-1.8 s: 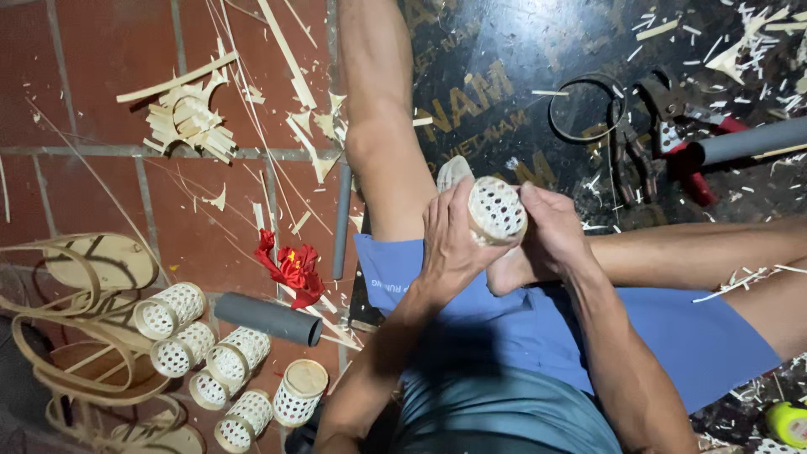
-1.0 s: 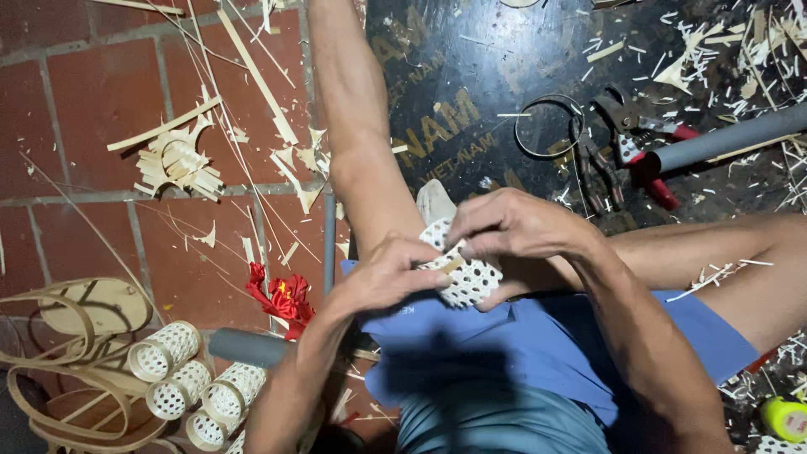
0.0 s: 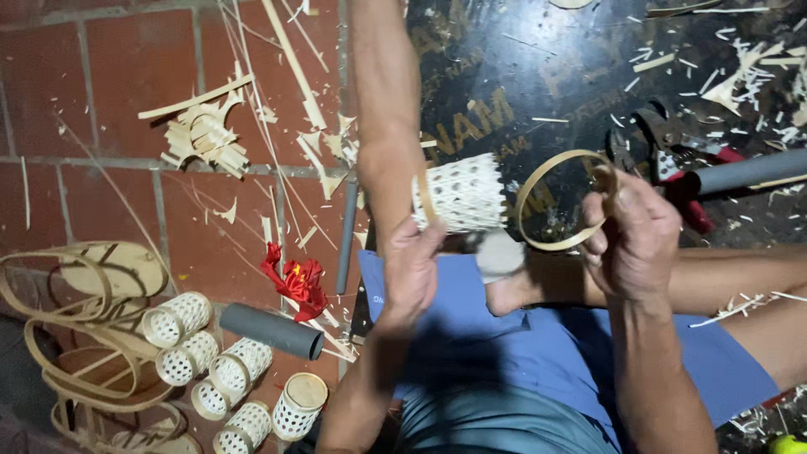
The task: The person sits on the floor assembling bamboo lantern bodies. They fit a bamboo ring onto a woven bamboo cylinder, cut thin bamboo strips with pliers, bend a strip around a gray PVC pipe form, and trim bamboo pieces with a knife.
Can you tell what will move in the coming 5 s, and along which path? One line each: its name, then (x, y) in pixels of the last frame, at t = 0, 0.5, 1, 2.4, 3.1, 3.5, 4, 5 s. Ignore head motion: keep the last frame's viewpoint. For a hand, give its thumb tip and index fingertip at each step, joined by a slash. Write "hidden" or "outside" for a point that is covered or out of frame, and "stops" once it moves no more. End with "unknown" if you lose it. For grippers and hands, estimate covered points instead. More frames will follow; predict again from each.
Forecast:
white woven bamboo cylinder: (460, 194) (492, 219) (506, 208) (533, 182) (533, 185) (538, 187) (543, 186) (540, 204)
tan bamboo ring: (565, 201) (522, 215) (533, 208) hidden hidden hidden hidden hidden
left hand: (439, 224)/(447, 204) (456, 244)/(471, 214) (480, 235)/(486, 211) (502, 163)/(492, 158) (521, 165)/(523, 163) (517, 189)/(520, 159) (519, 170)/(522, 161) (518, 187)/(527, 171)
right hand: (626, 188)/(599, 172) (545, 194)/(541, 177) (581, 180)/(569, 174) (589, 168)/(584, 160) (570, 183)/(569, 171) (554, 174)/(563, 147) (568, 172)/(567, 161) (549, 207)/(557, 168)

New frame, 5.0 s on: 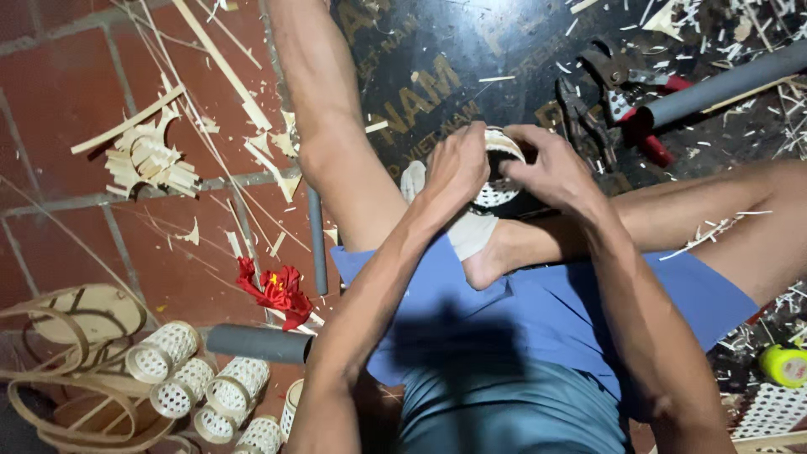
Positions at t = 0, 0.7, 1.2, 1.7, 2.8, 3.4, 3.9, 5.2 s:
white woven bamboo cylinder: (499, 168) (492, 248) (470, 231) (491, 237) (498, 153) (496, 142) (504, 143) (502, 159)
tan bamboo ring: hidden (488, 211) (466, 190) (483, 193) hidden hidden hidden hidden
left hand: (476, 155)/(482, 136) (479, 289)/(467, 199) (473, 283)/(463, 201) (509, 305)/(475, 211) (476, 137)/(484, 127) (476, 127)/(478, 124) (476, 128)/(478, 126) (476, 146)/(471, 133)
right hand: (508, 170)/(510, 128) (537, 294)/(529, 198) (505, 240)/(503, 196) (525, 210)/(522, 195) (524, 142)/(510, 118) (511, 122)/(514, 115) (542, 121)/(539, 121) (541, 140)/(538, 133)

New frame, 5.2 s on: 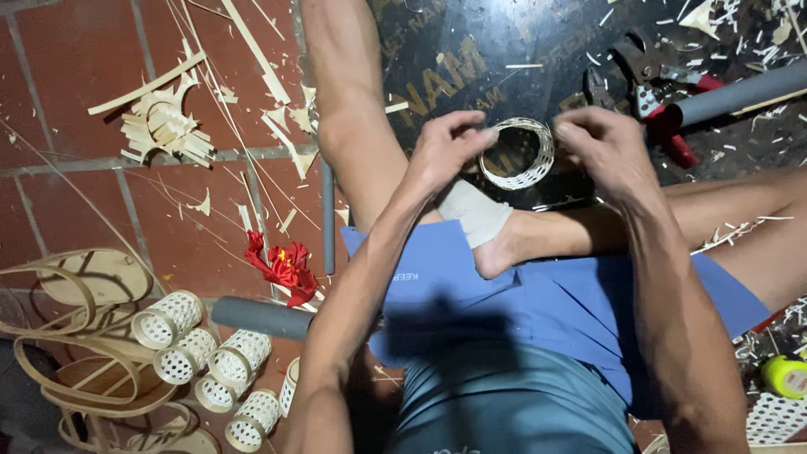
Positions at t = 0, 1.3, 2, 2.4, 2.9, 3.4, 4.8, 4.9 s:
white woven bamboo cylinder: (517, 153) (529, 140) (527, 141) (527, 146) (527, 146) (529, 148) (558, 146) (549, 138)
left hand: (492, 138)/(488, 124) (514, 109)/(511, 113) (514, 117)/(513, 96) (508, 156)/(496, 135) (508, 154)/(489, 125) (502, 147)/(501, 119) (518, 160)/(526, 138) (528, 160)/(529, 138)
right hand: (559, 135)/(556, 128) (543, 122)/(542, 111) (532, 131)/(557, 82) (558, 153)/(561, 151) (563, 147)/(580, 125) (557, 152)/(565, 111) (578, 122)/(580, 108) (569, 124)/(580, 98)

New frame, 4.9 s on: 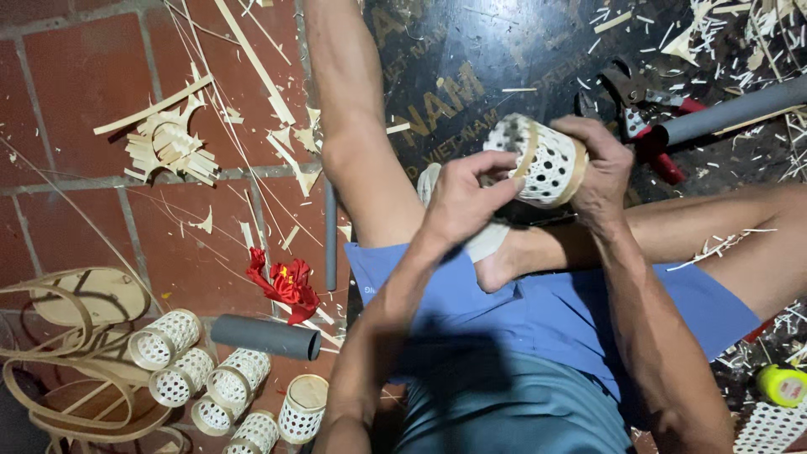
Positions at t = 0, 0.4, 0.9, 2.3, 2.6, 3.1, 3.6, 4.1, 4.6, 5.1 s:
white woven bamboo cylinder: (537, 161) (514, 147) (523, 152) (531, 149) (534, 153) (535, 149) (540, 149) (537, 149) (538, 154) (540, 166)
left hand: (519, 182)/(519, 161) (550, 181)/(544, 167) (495, 153)/(493, 146) (520, 123)/(521, 122) (524, 119)/(520, 121) (524, 120)/(521, 122) (523, 121)/(520, 122) (525, 119)/(521, 123) (519, 153)/(504, 117) (513, 150)/(488, 122)
right hand: (555, 148)/(564, 125) (564, 148)/(560, 142) (551, 148)/(554, 143) (544, 127)/(554, 116) (540, 114)/(561, 127) (555, 126)/(566, 122) (550, 117)/(558, 100) (548, 129)/(551, 96) (546, 159)/(574, 116) (557, 146)/(574, 120)

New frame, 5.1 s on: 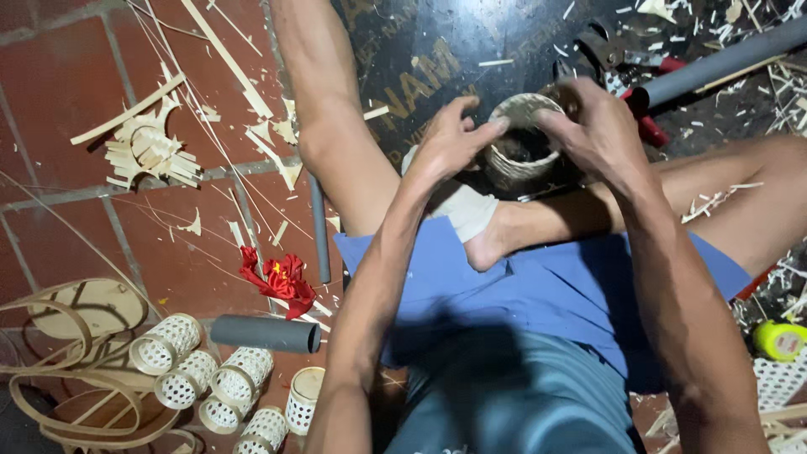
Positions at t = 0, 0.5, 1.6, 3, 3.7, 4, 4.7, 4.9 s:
white woven bamboo cylinder: (523, 139) (515, 153) (515, 153) (523, 160) (512, 156) stops
left hand: (494, 125)/(468, 98) (490, 150)/(477, 133) (490, 141)/(494, 119) (494, 171)/(486, 158) (470, 148)/(460, 135) (485, 155)/(480, 147) (492, 145)/(490, 135) (487, 159)/(478, 136)
right hand: (537, 116)/(553, 89) (545, 129)/(550, 119) (527, 129)/(531, 112) (552, 164)/(557, 159) (556, 156)/(553, 163) (548, 136)/(548, 139) (537, 124)/(536, 123) (553, 132)/(552, 119)

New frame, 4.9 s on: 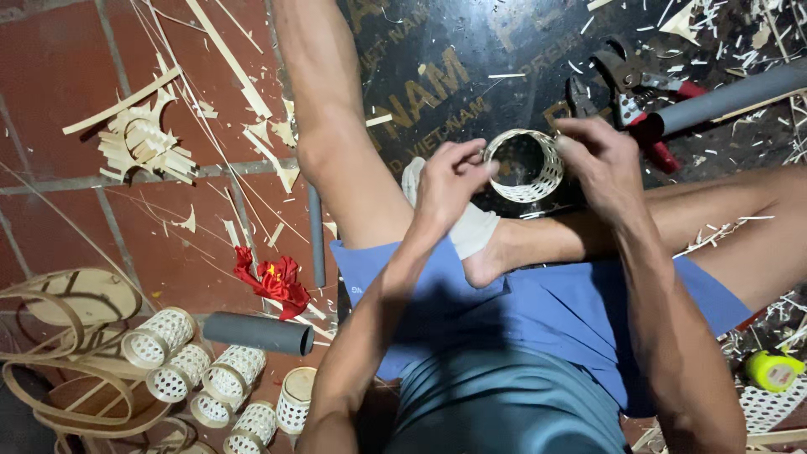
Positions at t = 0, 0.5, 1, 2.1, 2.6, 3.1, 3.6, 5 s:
white woven bamboo cylinder: (523, 165) (526, 163) (529, 164) (540, 176) (517, 146) (512, 156) (534, 154) (534, 154)
left hand: (492, 172)/(484, 146) (507, 206)/(512, 194) (505, 206)/(516, 191) (505, 258)/(508, 251) (500, 199)/(517, 180) (477, 195)/(487, 179) (414, 160)/(414, 147) (346, 71)/(325, 52)
right hand: (562, 148)/(562, 133) (555, 202)/(541, 188) (562, 182)/(567, 164) (584, 212)/(600, 205) (557, 149)/(557, 147) (561, 142)/(557, 146) (628, 150)/(634, 142) outside

